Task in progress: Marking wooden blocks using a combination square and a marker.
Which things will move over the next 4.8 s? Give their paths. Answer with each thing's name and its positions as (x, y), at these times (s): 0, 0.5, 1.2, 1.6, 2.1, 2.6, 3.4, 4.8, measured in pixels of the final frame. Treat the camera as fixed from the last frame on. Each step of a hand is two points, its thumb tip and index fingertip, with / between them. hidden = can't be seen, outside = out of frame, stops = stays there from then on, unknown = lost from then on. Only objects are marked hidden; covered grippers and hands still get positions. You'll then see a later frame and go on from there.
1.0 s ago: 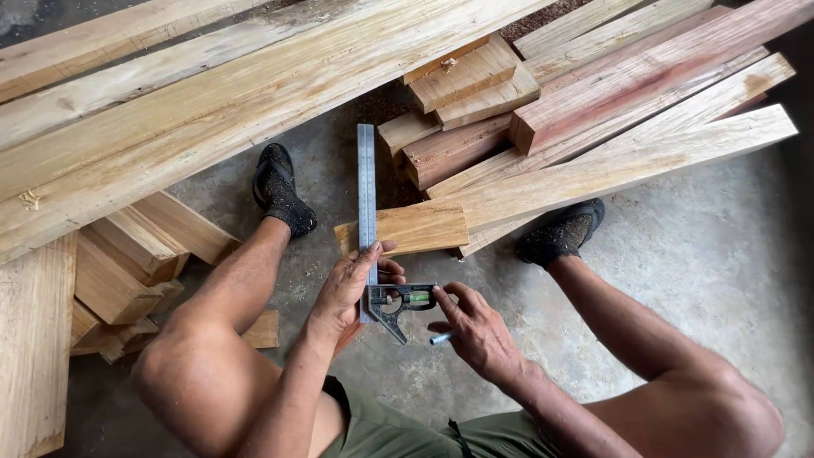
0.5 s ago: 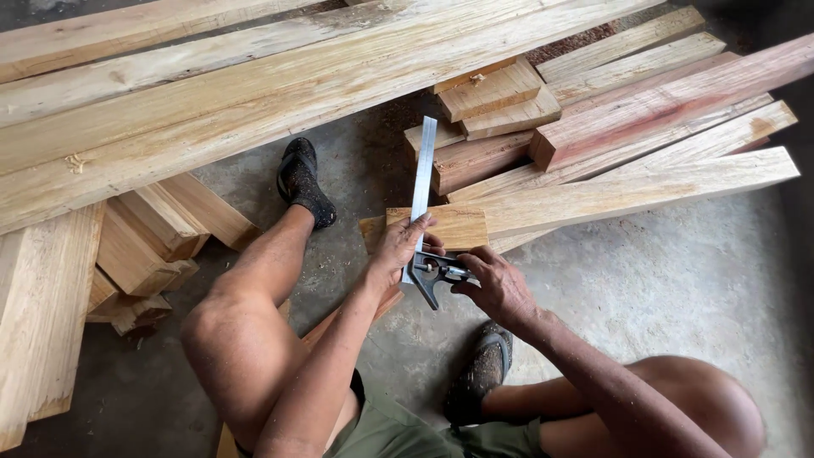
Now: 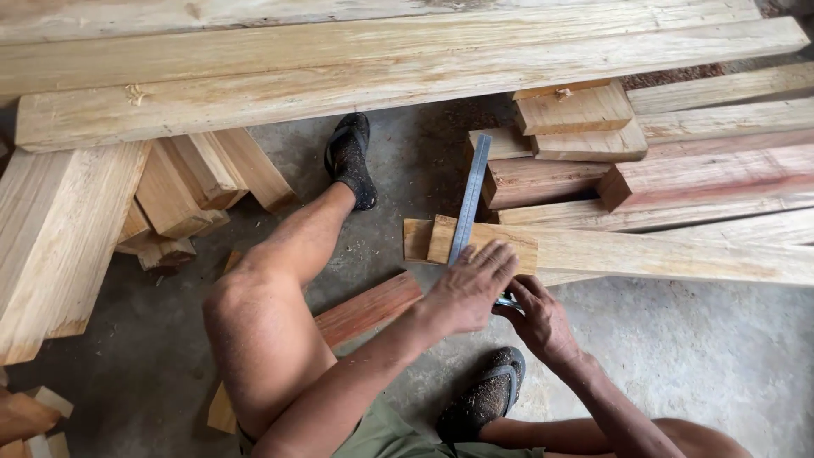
metal combination square: (466, 229) (456, 233) (455, 230) (453, 230) (453, 229) (456, 227) (457, 212) (455, 211)
blue marker pen: (507, 303) (515, 303) (513, 300) (513, 300) (512, 299) (547, 276) (437, 221) (432, 212)
left hand: (484, 287)/(508, 249) (490, 295)/(516, 249) (488, 302)/(515, 250) (490, 302)/(514, 250) (488, 304)/(514, 250) (482, 293)/(516, 248) (491, 290)/(505, 257) (491, 278)/(513, 243)
right hand: (496, 311)/(502, 283) (496, 311)/(503, 280) (493, 310)/(501, 278) (493, 309)/(500, 278) (492, 308)/(499, 278) (522, 287)/(528, 268) (431, 238)/(445, 224) (427, 227)/(429, 207)

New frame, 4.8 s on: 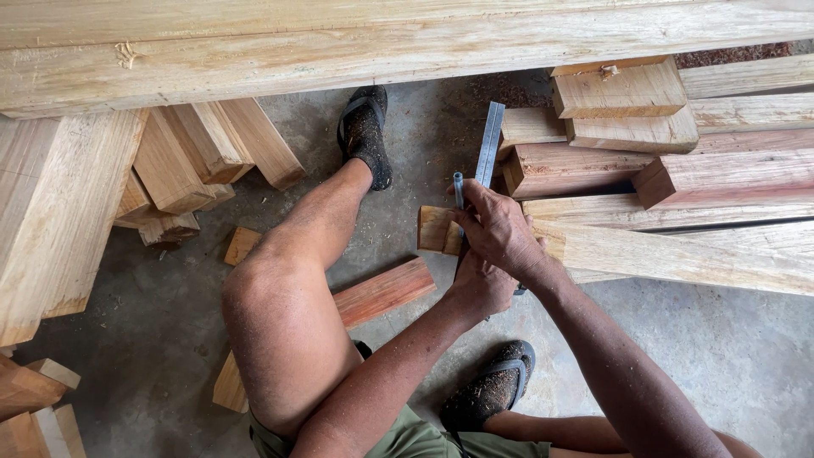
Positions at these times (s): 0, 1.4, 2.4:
metal combination square: (481, 197) (482, 200) (409, 223)
blue marker pen: (459, 198) (468, 178) (549, 250)
left hand: (514, 271)/(542, 236) (510, 281)/(531, 250) (419, 252)/(411, 214)
right hand: (452, 215)/(455, 193) (459, 191)/(471, 179) (523, 277)/(527, 216)

